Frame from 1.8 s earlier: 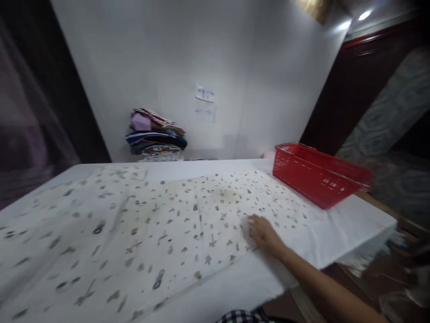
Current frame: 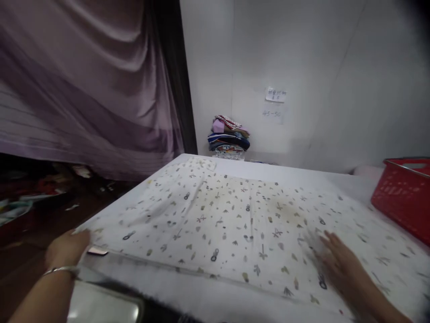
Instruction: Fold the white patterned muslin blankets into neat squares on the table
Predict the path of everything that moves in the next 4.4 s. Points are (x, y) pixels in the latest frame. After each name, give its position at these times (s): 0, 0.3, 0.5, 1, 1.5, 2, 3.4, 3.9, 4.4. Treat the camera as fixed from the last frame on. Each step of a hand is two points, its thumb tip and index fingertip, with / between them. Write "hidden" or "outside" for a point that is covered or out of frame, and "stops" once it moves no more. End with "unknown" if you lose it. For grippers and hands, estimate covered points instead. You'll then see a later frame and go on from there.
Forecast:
white muslin blanket with cactus and palm print: hidden hidden hidden (249, 228) (287, 235) (291, 234) (291, 238) (325, 232) (359, 252)
right hand: (328, 261)/(324, 240) (284, 257)/(280, 234) (254, 253)/(250, 231) (246, 228)/(242, 221) (291, 230)/(275, 231) (290, 248)/(286, 248) unknown

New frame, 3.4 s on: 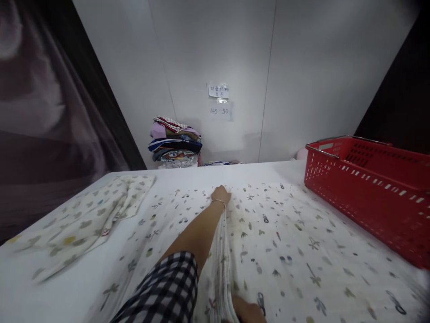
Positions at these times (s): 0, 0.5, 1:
white muslin blanket with cactus and palm print: (242, 251) (260, 247) (297, 250)

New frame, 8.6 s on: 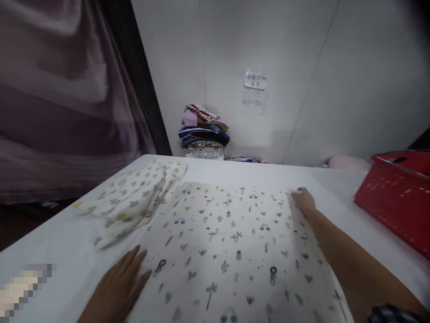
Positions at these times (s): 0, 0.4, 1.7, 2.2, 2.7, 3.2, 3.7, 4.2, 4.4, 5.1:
white muslin blanket with cactus and palm print: (228, 251) (232, 250) (235, 247) (228, 250) (228, 250) (228, 250) (216, 255) (216, 250) (214, 249) (218, 253)
left hand: (144, 275)/(144, 253) (187, 190)/(192, 185) (186, 181)/(185, 180) (197, 194)/(193, 185) (179, 233)/(178, 216) (156, 285)/(163, 256) outside outside outside outside
right hand: (294, 193)/(299, 190) (294, 191)/(295, 193) (295, 191)/(297, 189) (273, 198)/(277, 191) (287, 235)/(292, 219) (309, 274)/(308, 254) outside outside outside outside

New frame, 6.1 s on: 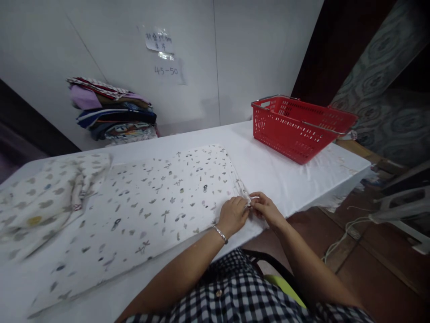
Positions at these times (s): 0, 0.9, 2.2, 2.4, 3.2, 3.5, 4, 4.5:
left hand: (247, 209)/(247, 206) (240, 197)/(239, 197) (243, 205)/(243, 206) (243, 206)/(245, 207) (247, 207)/(251, 206) (247, 211)/(251, 208) (210, 212)/(218, 196) (153, 249)/(167, 230)
right hand: (253, 204)/(251, 196) (250, 208)/(252, 210) (248, 203)/(252, 201) (250, 203)/(252, 200) (251, 203)/(252, 199) (250, 201)/(250, 198) (249, 185)/(249, 178) (255, 206)/(251, 196)

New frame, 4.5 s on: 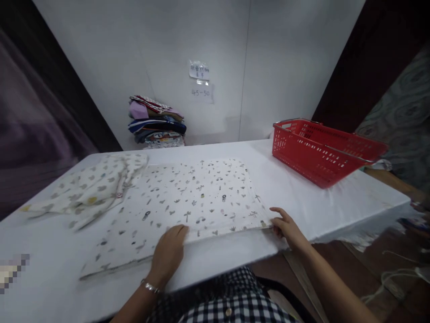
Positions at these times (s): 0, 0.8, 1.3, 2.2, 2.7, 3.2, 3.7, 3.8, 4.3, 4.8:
white muslin blanket with cactus and palm print: (187, 203) (197, 206) (200, 211) stops
left hand: (175, 244)/(188, 229) (82, 291)/(105, 270) (71, 314)/(102, 284) (135, 256)/(136, 238) (146, 222)/(145, 211) (158, 191)/(152, 185) (161, 179)/(155, 174) (160, 179)/(155, 174) (151, 215)/(149, 202) (140, 234)/(141, 217)

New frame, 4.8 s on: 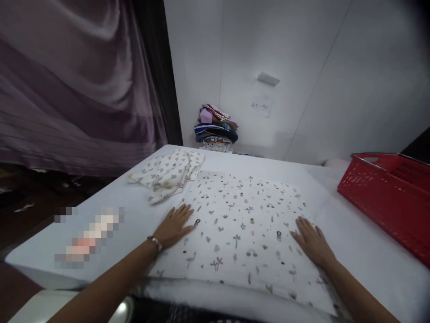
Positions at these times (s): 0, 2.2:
left hand: (194, 224)/(195, 208) (162, 261)/(159, 246)
right hand: (293, 232)/(296, 219) (340, 289)/(345, 272)

